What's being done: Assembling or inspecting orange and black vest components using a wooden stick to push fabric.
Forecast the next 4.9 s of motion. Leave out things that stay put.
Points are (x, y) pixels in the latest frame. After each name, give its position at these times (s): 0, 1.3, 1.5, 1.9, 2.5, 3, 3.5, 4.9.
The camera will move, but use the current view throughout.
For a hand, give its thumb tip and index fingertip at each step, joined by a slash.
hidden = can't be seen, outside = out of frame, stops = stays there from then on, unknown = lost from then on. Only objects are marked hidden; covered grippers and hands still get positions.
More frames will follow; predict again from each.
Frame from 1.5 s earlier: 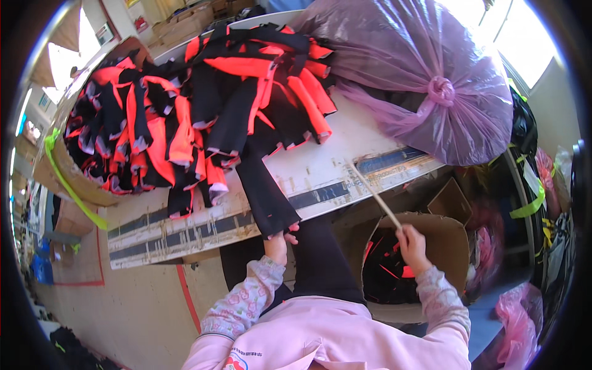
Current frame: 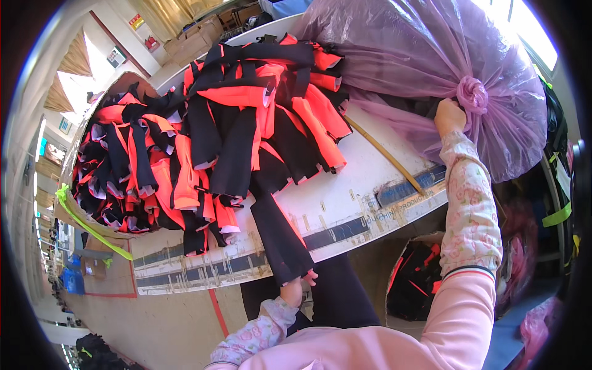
orange and black fabric pouch: (281, 239) (280, 249) (284, 245) (294, 239) (296, 235) (286, 241) (285, 239) (285, 256)
left hand: (300, 267)/(308, 268) (314, 270)/(314, 256) (314, 265)/(312, 253) (318, 267)/(321, 263) (313, 261)/(315, 252) (308, 265)/(314, 263) (305, 262)/(310, 259) (323, 277)/(332, 282)
right hand: (439, 109)/(446, 104) (315, 293)/(303, 276) (309, 284)/(301, 271) (313, 267)/(306, 260) (306, 272)/(307, 268) (301, 278)/(298, 275) (314, 273)/(298, 260) (335, 281)/(324, 266)

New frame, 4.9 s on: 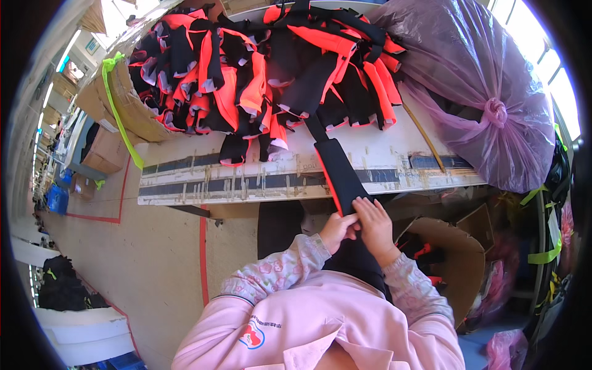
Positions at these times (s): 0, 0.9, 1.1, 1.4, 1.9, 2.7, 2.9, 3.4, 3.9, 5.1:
wooden stick: (423, 134) (423, 134) (423, 134) (423, 134) (423, 134) (423, 134) (423, 134) (423, 134) (420, 126) (375, 250)
orange and black fabric pouch: (341, 176) (449, 238) (494, 291) (432, 276) stops
orange and black fabric pouch: (310, 85) (310, 85) (310, 85) (346, 97) (358, 173) (348, 170) (347, 169) (351, 173) (351, 168) (354, 173)
left hand: (356, 214)/(361, 222) (349, 212)/(355, 209) (334, 138)/(322, 123) (336, 126)/(336, 120) (342, 212)/(349, 209) (338, 202)/(348, 206) (340, 199)/(351, 202) (342, 202)/(350, 200) (347, 200)/(357, 203) (348, 204)/(358, 206)
right hand: (365, 221)/(361, 204) (475, 257)/(478, 242) (516, 295)/(519, 281) (475, 280)/(479, 269) (366, 206)/(361, 180) (359, 205)/(354, 183) (359, 205)/(354, 182) (331, 177)/(343, 149) (430, 157)/(433, 144) (395, 286)/(390, 292)

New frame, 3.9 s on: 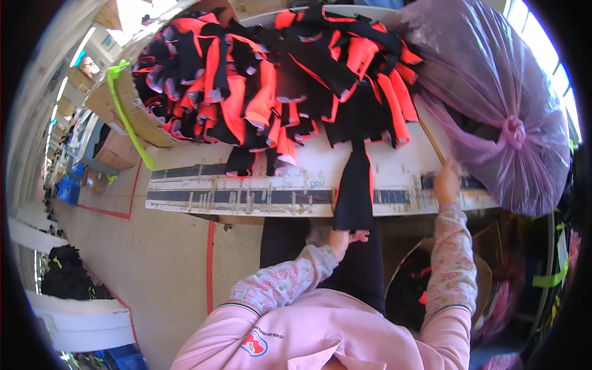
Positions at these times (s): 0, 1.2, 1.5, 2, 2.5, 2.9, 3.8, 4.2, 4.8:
wooden stick: (432, 142) (377, 272) (375, 270) (361, 234) (371, 261) (367, 237) (428, 155) (435, 179) (435, 179)
orange and black fabric pouch: (354, 191) (357, 195) (357, 195) (353, 193) (357, 194) (367, 197) (342, 180) stops
left hand: (352, 217)/(363, 221) (353, 222)/(363, 224) (352, 223)/(361, 225) (357, 225)/(362, 227) (357, 224)/(362, 227) (358, 222)/(364, 223) (338, 211)/(346, 214) (336, 218)/(345, 222) (338, 214)/(347, 216)
right hand: (441, 174)/(445, 160) (394, 308)/(389, 313) (389, 305)/(384, 313) (365, 242)/(361, 252) (374, 287)/(367, 295) (367, 244)/(359, 251) (454, 184)/(457, 182) (478, 131)/(474, 127) (480, 124)/(486, 117)

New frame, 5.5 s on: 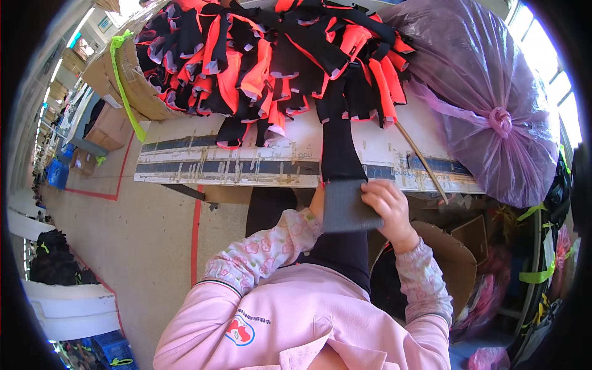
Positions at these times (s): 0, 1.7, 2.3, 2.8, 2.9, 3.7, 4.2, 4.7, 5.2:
orange and black fabric pouch: (341, 153) (342, 158) (345, 163) (338, 160) (336, 159) (330, 155) (323, 158) (325, 159) (354, 163)
left hand: (342, 187)/(355, 185) (347, 193)/(353, 200) (347, 198)/(354, 199) (348, 194)/(353, 200) (349, 192)/(356, 199) (325, 186)/(332, 191) (334, 197)/(333, 199) (331, 195)/(333, 199) (322, 152)/(345, 155)
right hand: (372, 207)/(366, 194) (341, 198)/(342, 197) (343, 207)/(345, 210) (342, 199)/(340, 197) (346, 198)/(339, 188) (336, 199)/(333, 179) (309, 160)/(325, 134) (338, 201)/(335, 176) (365, 201)/(362, 190)

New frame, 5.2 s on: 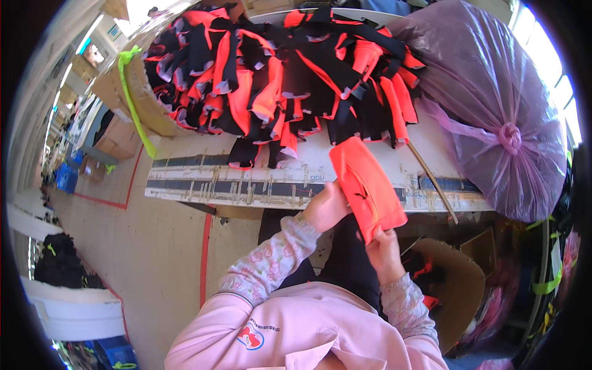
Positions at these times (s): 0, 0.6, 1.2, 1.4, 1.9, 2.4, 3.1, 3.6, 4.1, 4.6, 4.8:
wooden stick: (432, 180) (425, 170) (392, 228) (384, 231) (376, 231) (370, 233) (365, 236) (370, 236) (379, 245) (519, 257) (466, 215)
orange and black fabric pouch: (367, 189) (364, 191) (322, 141) (327, 144) (339, 154) (331, 151) (316, 153) (341, 168) (367, 189) (448, 278) (445, 278)
left hand: (336, 178)/(359, 180) (364, 189)/(363, 175) (289, 115)/(298, 107) (295, 118)/(303, 110) (314, 129)/(320, 124) (293, 125)/(305, 121) (281, 126)/(294, 118) (325, 147)/(328, 139) (356, 178)/(355, 174) (431, 284)/(437, 269) (406, 248)/(407, 244)
right hand: (377, 225)/(374, 213) (447, 205)/(448, 195) (417, 264)/(418, 260) (408, 273)/(403, 270) (401, 266)/(394, 270) (393, 262)/(385, 267) (400, 267)/(396, 270) (388, 260)/(383, 265) (377, 248)/(370, 256) (500, 289)/(490, 293) (479, 261)/(475, 262)

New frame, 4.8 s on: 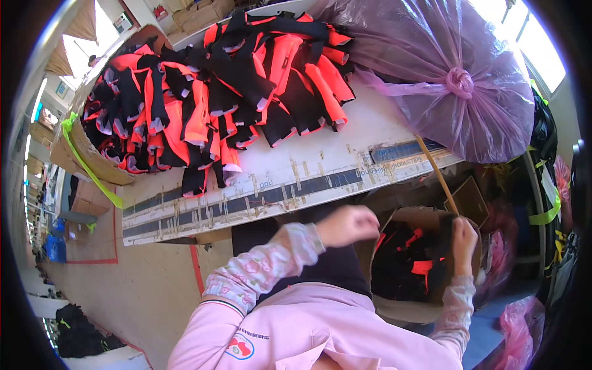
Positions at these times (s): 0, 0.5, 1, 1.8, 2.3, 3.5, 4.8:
wooden stick: (438, 176) (362, 134) stops
orange and black fabric pouch: (326, 95) (326, 95) (322, 166) (291, 181) stops
left hand: (374, 229)/(376, 224) (309, 176)/(311, 177) (315, 216)/(323, 206) (291, 221)/(291, 207) (282, 218)/(294, 215) (293, 211)/(304, 214) (299, 208)/(311, 208)
right hand: (464, 219)/(460, 221) (337, 122)/(347, 106) (329, 202)/(326, 195) (301, 178)/(300, 154) (303, 183)/(295, 163) (303, 184)/(292, 164) (310, 211)/(304, 185)

